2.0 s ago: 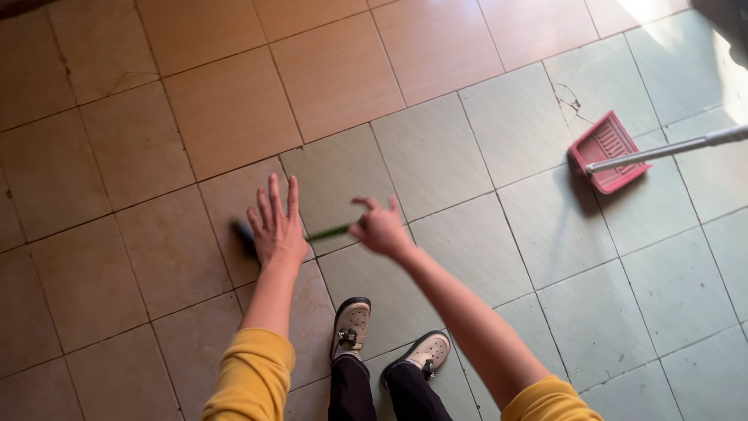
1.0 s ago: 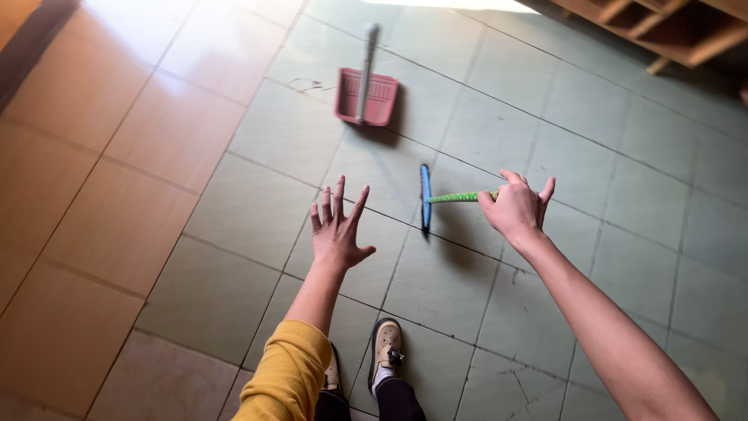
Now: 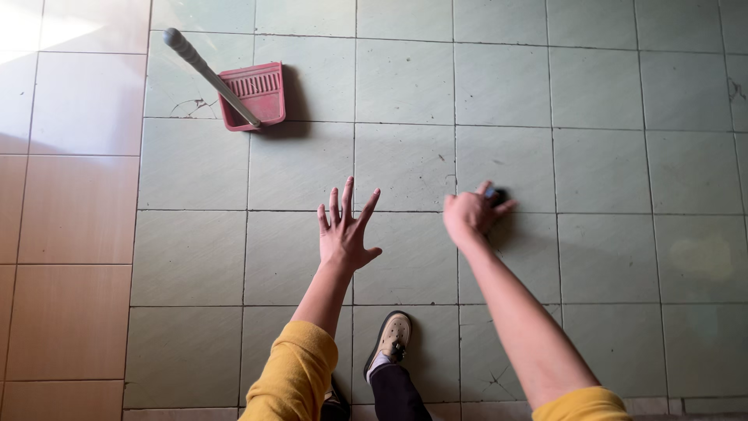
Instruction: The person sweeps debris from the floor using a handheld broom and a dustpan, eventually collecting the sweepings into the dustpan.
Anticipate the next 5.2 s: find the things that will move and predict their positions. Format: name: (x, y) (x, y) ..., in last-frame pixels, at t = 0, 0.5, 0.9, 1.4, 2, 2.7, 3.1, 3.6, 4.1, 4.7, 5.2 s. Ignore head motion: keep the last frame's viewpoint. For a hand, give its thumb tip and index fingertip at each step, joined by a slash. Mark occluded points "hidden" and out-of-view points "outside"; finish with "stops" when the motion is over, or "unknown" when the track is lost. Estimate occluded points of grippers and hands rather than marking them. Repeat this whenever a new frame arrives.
green-handled broom with blue head: (493, 195) (419, 116) (505, 170) (369, 244) (395, 121) (545, 276) (589, 241) (565, 240) (554, 267) (600, 244) (632, 252)
left hand: (378, 257)/(377, 190) (362, 253)/(360, 187) (360, 257)/(350, 188) (324, 257)/(310, 189) (345, 247)/(331, 176) (567, 179)/(578, 82) (664, 180)/(716, 70) (620, 201)/(661, 121) (572, 206)/(610, 144) (587, 211)/(639, 154) (506, 192)/(530, 134)
right hand: (450, 198)/(459, 214) (445, 146)/(454, 163) (474, 190)/(486, 203) (365, 186)/(373, 199) (406, 158)/(426, 166) (589, 184)/(605, 187) (666, 177)/(696, 198) (659, 191)/(671, 195) (617, 215)/(624, 227) (702, 229)/(710, 250) (686, 236)/(701, 258)

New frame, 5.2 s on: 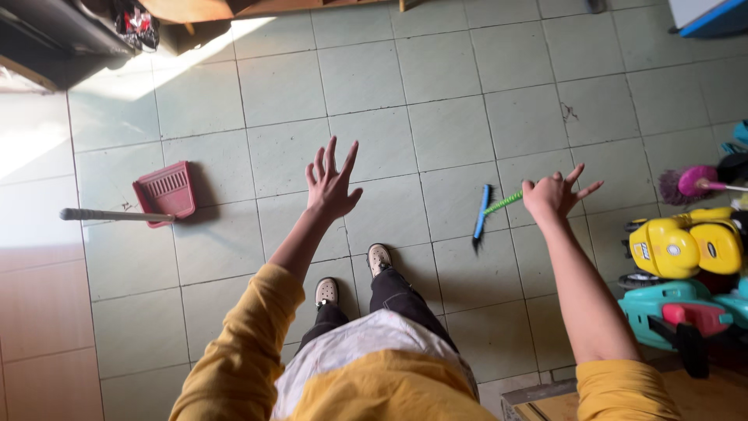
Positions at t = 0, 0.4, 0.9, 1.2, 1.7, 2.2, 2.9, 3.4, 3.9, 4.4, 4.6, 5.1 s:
green-handled broom with blue head: (494, 207) (477, 226) (331, 188) (238, 198) (344, 171) (347, 213) (91, 240) (129, 369) (121, 327) (89, 374) (136, 390) (119, 308)
left hand: (359, 192)/(356, 143) (313, 255)/(298, 210) (241, 289)/(210, 249) (223, 277)/(184, 238) (205, 248)/(154, 218) (187, 281)/(136, 251) (108, 332)/(49, 314) (99, 389)/(48, 358) (108, 417)/(51, 400) (112, 418)/(56, 398) (115, 418)/(60, 396) (108, 417)/(53, 394)
right hand: (525, 183)/(543, 197) (494, 225)/(508, 235) (330, 213)/(347, 205) (278, 209)/(293, 212) (383, 177)/(397, 186) (345, 203)/(367, 207) (119, 238)/(141, 228) (127, 331)/(132, 312) (112, 274)/(119, 259) (85, 328)/(90, 310) (126, 338)/(130, 320) (108, 252)/(112, 236)

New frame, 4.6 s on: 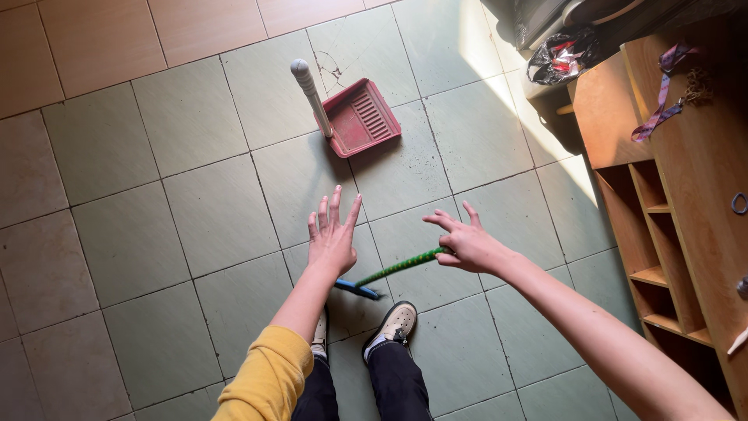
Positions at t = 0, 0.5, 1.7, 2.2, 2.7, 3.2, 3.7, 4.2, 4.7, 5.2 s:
green-handled broom with blue head: (381, 274) (444, 218) (361, 189) (444, 175) (491, 195) (413, 116) (433, 127) (429, 180) (360, 111) (389, 69)
red long-handled dustpan: (359, 119) (359, 119) (359, 119) (359, 119) (359, 119) (351, 121) (344, 123) (345, 123) (311, 150) (303, 150)
left hand: (339, 248)/(357, 194) (340, 242)/(360, 188) (296, 236)/(300, 179) (319, 170)/(305, 115) (312, 123)/(281, 78) (318, 121)/(298, 104) (311, 117)/(299, 108) (306, 127)/(292, 111) (259, 166)/(242, 150) (270, 154)/(243, 108)
right hand: (439, 258)/(458, 257) (520, 216)/(540, 218) (417, 184)/(431, 191) (506, 167)/(521, 185) (512, 182)/(520, 200) (427, 133)/(440, 150) (461, 144)/(476, 160) (443, 180)/(446, 205) (388, 122)/(407, 131) (402, 88)/(420, 91)

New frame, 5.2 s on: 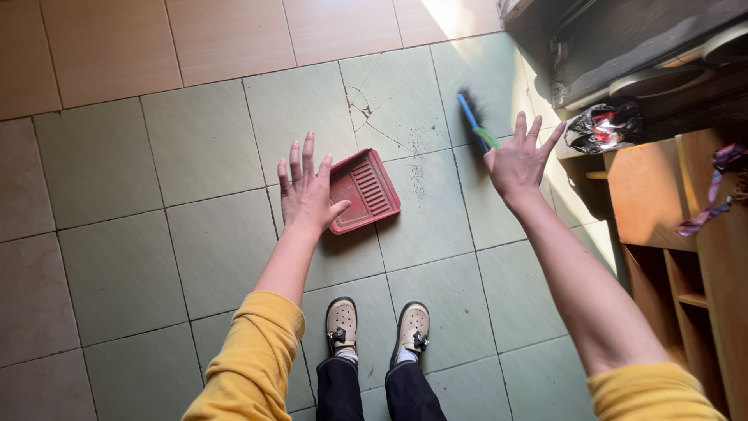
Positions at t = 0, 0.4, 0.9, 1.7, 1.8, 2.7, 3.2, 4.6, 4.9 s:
green-handled broom with blue head: (480, 132) (456, 145) (438, 163) (477, 189) (471, 191) (379, 165) (345, 193) (340, 242) (275, 215)
red long-handled dustpan: (359, 192) (365, 182) (366, 186) (350, 196) (342, 202) (309, 215) (279, 220) (238, 258) (229, 259)
left hand: (346, 208)/(327, 157) (355, 212)/(338, 154) (351, 214)/(331, 159) (301, 206)/(284, 187) (297, 213)/(283, 196) (271, 236)/(257, 231) (248, 244)/(225, 233) (192, 295)/(163, 287) (196, 294)/(166, 284)
right hand: (491, 154)/(510, 160) (464, 191)/(479, 190) (486, 183)/(504, 194) (488, 203)/(505, 215) (480, 209)/(496, 224) (430, 169)/(452, 181) (382, 217)/(405, 222) (360, 250)/(374, 270) (305, 227)/(324, 241)

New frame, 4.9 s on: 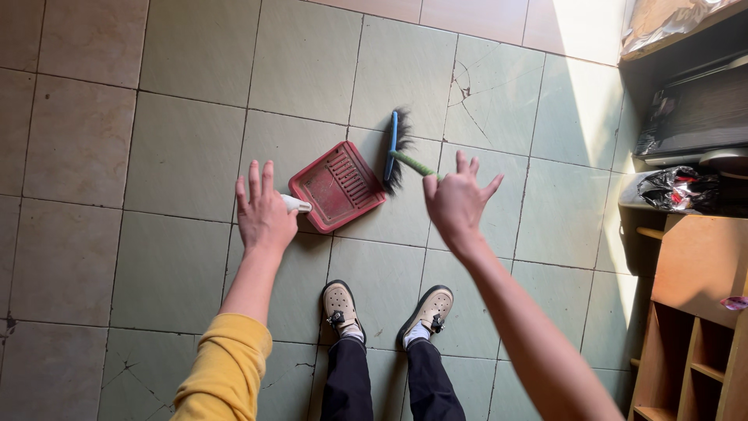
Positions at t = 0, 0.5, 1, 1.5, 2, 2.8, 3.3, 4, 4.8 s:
green-handled broom with blue head: (403, 159) (524, 148) (521, 101) (398, 126) (368, 173) (351, 214) (318, 212) (275, 231) (332, 220)
red long-handled dustpan: (337, 188) (337, 186) (330, 189) (316, 197) (325, 191) (292, 240) (273, 249) (222, 272) (218, 290)
left hand: (294, 212)/(268, 193) (309, 208)/(286, 192) (298, 208)/(271, 195) (299, 221)/(272, 202) (309, 208)/(297, 195) (278, 270)/(254, 252) (238, 290)/(218, 281) (200, 312)/(169, 313) (178, 364)/(149, 365)
right hand: (431, 180)/(441, 201) (559, 151)/(570, 171) (523, 94)/(529, 113) (411, 176)/(432, 165) (441, 165)/(457, 179) (389, 261)/(412, 266) (384, 200)/(407, 214) (325, 254)/(347, 255) (372, 232)/(399, 245)

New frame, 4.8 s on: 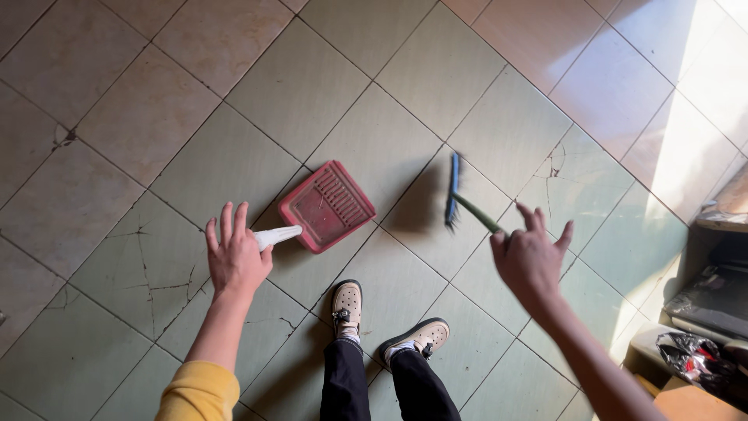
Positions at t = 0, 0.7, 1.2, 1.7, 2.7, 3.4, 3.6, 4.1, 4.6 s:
green-handled broom with blue head: (465, 205) (306, 241) (346, 161) (271, 250) (366, 226) (614, 284) (644, 326) (667, 329) (682, 276)
red long-handled dustpan: (326, 207) (276, 230) (247, 250) (242, 248) (286, 227) (489, 225) (538, 232) (561, 225) (546, 151)
left hand: (265, 248)/(242, 235) (239, 260)/(222, 257) (198, 302)/(175, 296) (206, 287)/(185, 283) (247, 257)/(226, 256) (452, 223)/(439, 210) (494, 223)/(483, 210) (529, 209)/(518, 196) (513, 132)/(499, 123)
right hand: (500, 233)/(511, 256) (356, 256)/(378, 265) (360, 198)/(375, 204) (322, 261)/(345, 269) (428, 245)/(442, 269) (664, 328)/(655, 350) (700, 382)/(684, 394) (729, 384)/(705, 395) (737, 282)/(726, 301)

